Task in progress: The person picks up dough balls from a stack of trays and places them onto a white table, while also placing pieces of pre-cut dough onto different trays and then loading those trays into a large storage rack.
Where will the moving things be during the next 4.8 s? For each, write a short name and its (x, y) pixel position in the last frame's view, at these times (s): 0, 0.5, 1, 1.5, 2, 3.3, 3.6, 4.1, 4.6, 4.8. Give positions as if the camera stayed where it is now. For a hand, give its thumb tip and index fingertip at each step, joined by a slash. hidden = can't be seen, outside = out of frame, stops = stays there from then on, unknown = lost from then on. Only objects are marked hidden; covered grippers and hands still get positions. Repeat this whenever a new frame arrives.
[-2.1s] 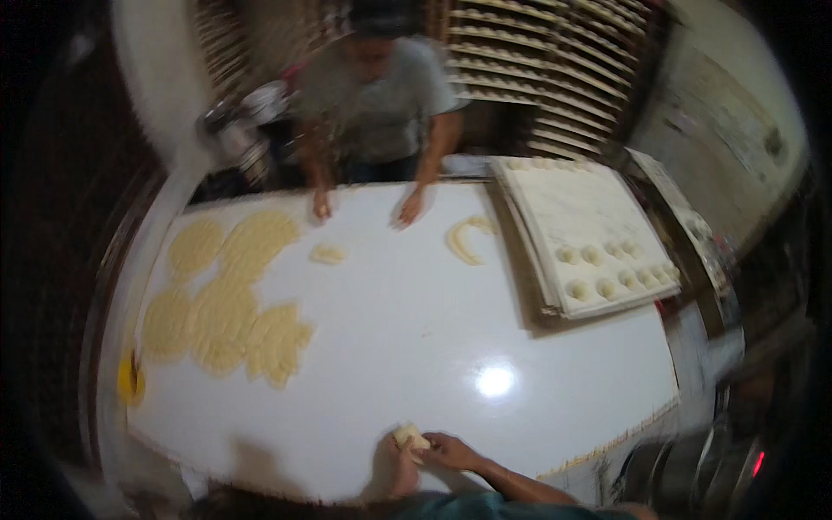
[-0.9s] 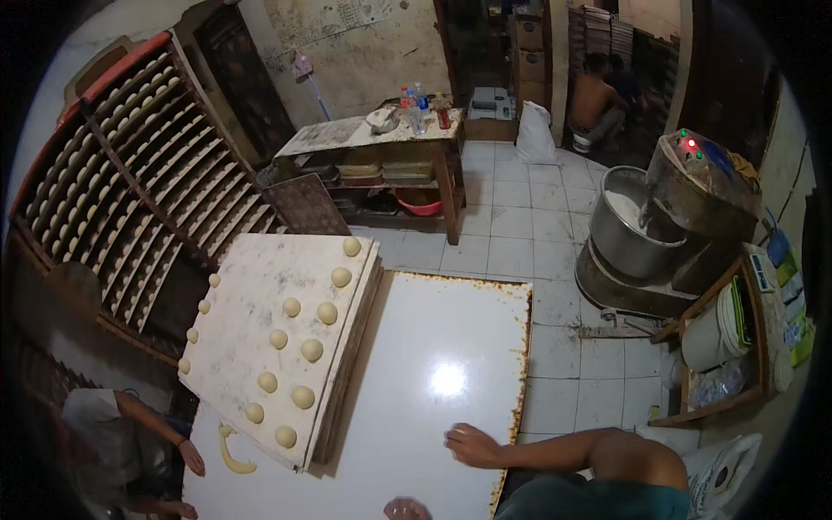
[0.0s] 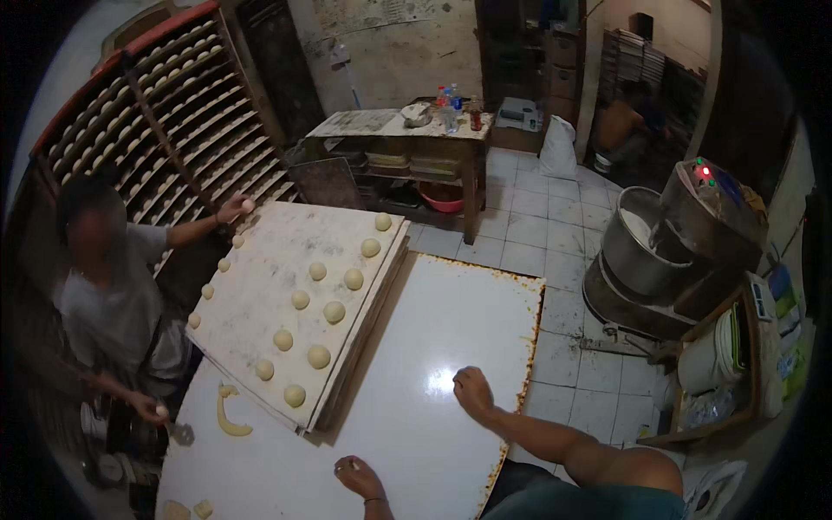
dough ball: (467, 385) (487, 418) (471, 366) (336, 223) stops
dough ball: (350, 468) (358, 508) (344, 491) (278, 380) (321, 247) stops
dough ball: hidden hidden hidden hidden hidden outside outside (473, 436) (462, 441) (462, 393)
dough ball: hidden hidden hidden hidden hidden outside outside (401, 509) (412, 495) (344, 503)
left hand: (354, 470)/(355, 471) (366, 489)/(364, 491) (348, 488)/(341, 489) (285, 373)/(273, 372) (309, 286)/(293, 279) outside outside (380, 495)/(368, 491) (402, 486)/(401, 490) (349, 502)/(353, 505)
right hand: (454, 393)/(456, 392) (475, 416)/(474, 414) (477, 358)/(469, 357) (341, 223)/(332, 208) (486, 276)/(485, 282) outside outside (482, 419)/(476, 406) (450, 437)/(452, 433) (448, 406)/(450, 404)

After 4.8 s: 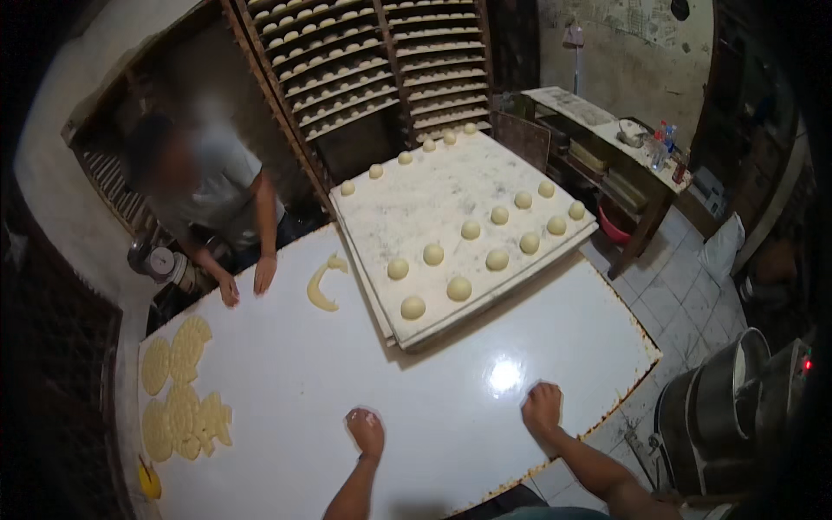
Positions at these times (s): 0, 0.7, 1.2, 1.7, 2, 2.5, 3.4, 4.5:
dough ball: (539, 404) (534, 409) (522, 452) (441, 228) (408, 219) stops
dough ball: (364, 421) (358, 430) (358, 469) (334, 435) (365, 241) (374, 234) stops
dough ball: hidden hidden hidden hidden hidden hidden (282, 462) (521, 440)
dough ball: hidden hidden hidden hidden hidden hidden (285, 474) (373, 460)
left hand: (369, 423)/(369, 428) (365, 430)/(364, 430) (367, 458)/(365, 458) (333, 427)/(331, 424) (377, 247)/(365, 233) (368, 429)/(358, 422) (298, 481)/(296, 476) (382, 453)/(379, 455)
right hand: (520, 407)/(524, 406) (529, 412)/(529, 410) (519, 446)/(522, 445) (437, 239)/(436, 224) (420, 212)/(421, 189) (431, 432)/(427, 432) (278, 462)/(279, 457) (500, 433)/(500, 431)

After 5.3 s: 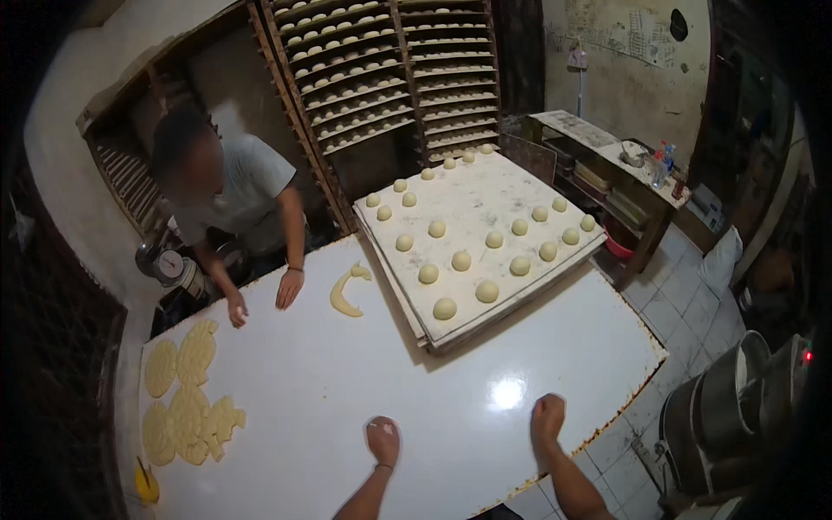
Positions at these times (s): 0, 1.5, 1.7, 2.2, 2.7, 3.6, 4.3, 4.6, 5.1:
dough ball: (546, 411) (490, 193) (494, 199) stops
dough ball: (382, 430) (372, 330) (459, 215) (464, 210) stops
dough ball: hidden hidden hidden hidden hidden (309, 426) (568, 429) (585, 420) (559, 403)
dough ball: hidden hidden hidden hidden hidden (318, 442) (455, 451) (430, 438) (453, 422)
left hand: (392, 431)/(392, 434) (381, 329)/(373, 325) (463, 222)/(458, 208) (443, 336)/(432, 327) (333, 495)/(329, 488) (243, 429)/(240, 426) (452, 433)/(442, 420) (440, 434)/(438, 433) (455, 420)/(454, 422)
right hand: (538, 413)/(539, 415) (489, 202)/(487, 189) (515, 196)/(515, 177) (582, 355)/(579, 358) (283, 417)/(291, 417) (297, 433)/(303, 422) (594, 417)/(599, 404) (569, 415)/(572, 413) (554, 402)/(556, 401)

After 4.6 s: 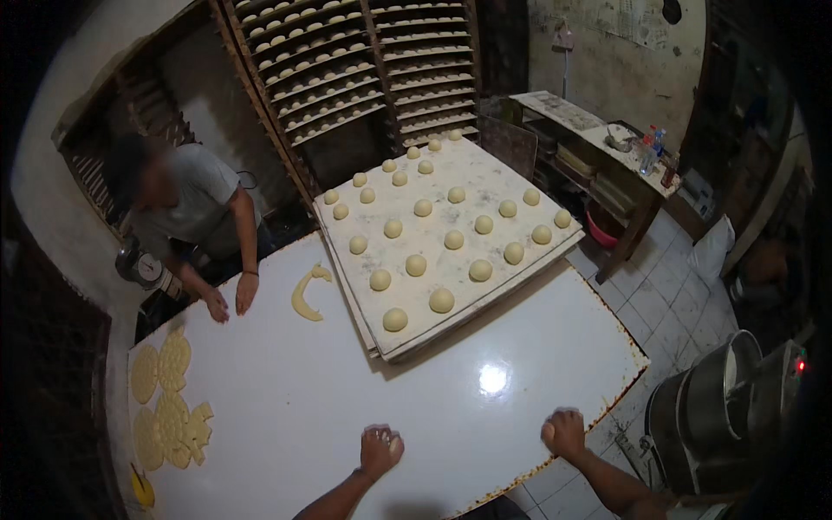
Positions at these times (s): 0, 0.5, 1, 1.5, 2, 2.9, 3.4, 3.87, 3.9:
dough ball: (553, 430) (525, 412) (547, 434) (521, 419) (525, 443) (500, 172) stops
dough ball: (391, 445) (415, 429) (364, 441) (383, 433) (350, 452) (474, 184) stops
left hand: (402, 441)/(400, 440) (417, 427)/(415, 429) (381, 432)/(381, 433) (389, 430)/(387, 432) (360, 443)/(359, 441) (478, 192)/(470, 178) (437, 299)/(425, 287) (313, 485)/(304, 478) (295, 477)/(288, 471)
right hand: (535, 425)/(539, 423) (520, 410)/(522, 410) (536, 422)/(538, 422) (517, 416)/(519, 415) (525, 440)/(530, 433) (535, 178)/(536, 161) (571, 361)/(563, 359) (327, 428)/(320, 430) (307, 424)/(302, 425)

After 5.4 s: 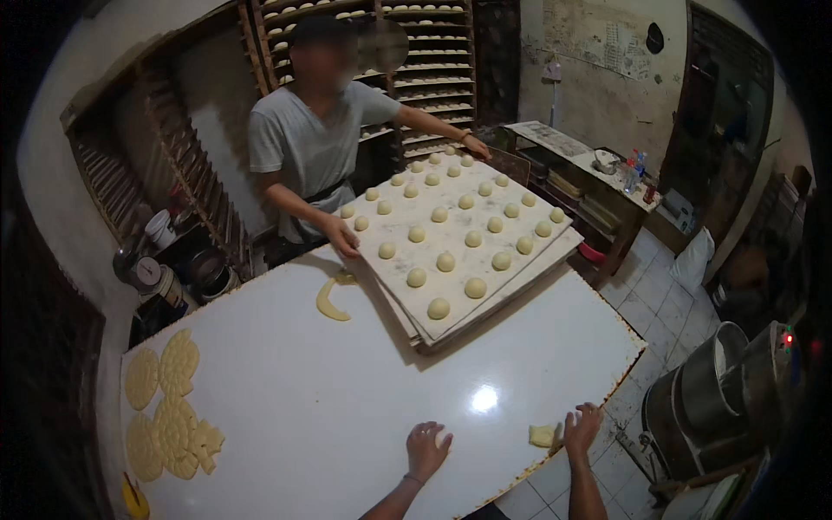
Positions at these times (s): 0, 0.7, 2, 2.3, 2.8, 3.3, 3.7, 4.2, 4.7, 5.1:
dough ball: (542, 435) (533, 403) (550, 414) (544, 422) (524, 360) (474, 293) stops
dough ball: (430, 442) (406, 427) (358, 452) (351, 462) (375, 459) (441, 319) (438, 310) stops
dough ball: hidden hidden hidden hidden hidden hidden hidden (220, 428) (285, 450) (512, 409)
dough ball: hidden hidden hidden hidden hidden hidden hidden (224, 440) (285, 463) (439, 474)
left hand: (450, 443)/(443, 435) (412, 425)/(411, 428) (374, 449)/(374, 452) (364, 453)/(362, 454) (372, 456)/(365, 453) (449, 327)/(437, 310) (405, 411)/(387, 397) (236, 488)/(229, 481) (250, 436)/(236, 429) (425, 477)/(424, 469)
right hand: (557, 426)/(564, 419) (528, 408)/(529, 407) (537, 416)/(538, 417) (533, 419)/(535, 417) (523, 363)/(517, 356) (515, 290)/(519, 265) (465, 437)/(462, 435) (231, 448)/(232, 433) (282, 454)/(284, 448) (527, 405)/(520, 401)

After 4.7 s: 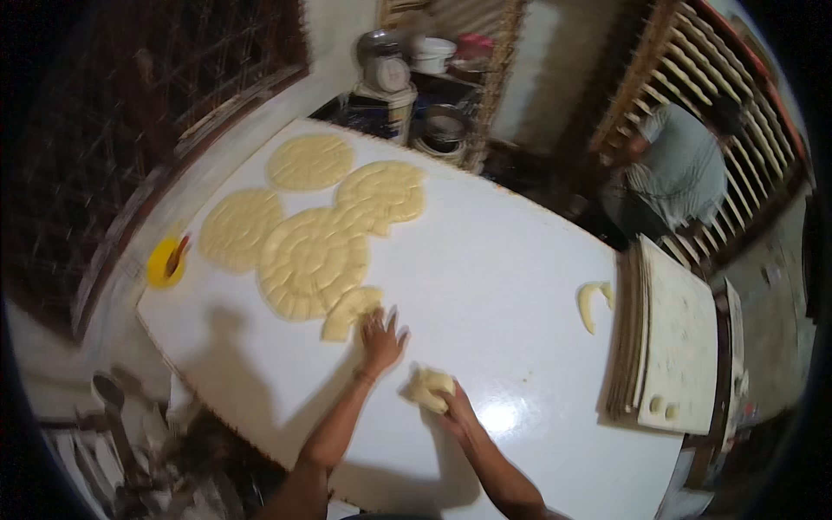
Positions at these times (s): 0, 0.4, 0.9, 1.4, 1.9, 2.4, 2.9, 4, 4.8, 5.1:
dough ball: (439, 385) (619, 498) (573, 514) (591, 487) outside (579, 504) outside (696, 416) stops
dough ball: (426, 395) (557, 509) (489, 470) (517, 457) (468, 473) (506, 459) (461, 470) (692, 417) stops
left hand: (407, 335)/(396, 315) (543, 504)/(544, 496) (500, 468)/(500, 465) (516, 458)/(510, 456) (479, 468)/(477, 467) (500, 457)/(497, 457) (471, 460)/(470, 461) (680, 423)/(688, 406) (522, 484)/(521, 468) (390, 448)/(382, 434)
right hand: (435, 388)/(436, 379) (626, 503)/(624, 496) (567, 514)/(572, 510) (583, 489)/(585, 489) (568, 512)/(569, 512) (571, 500)/(572, 500) (560, 516)/(562, 516) (682, 420)/(697, 408) (572, 455)/(570, 451) (389, 311)/(393, 288)

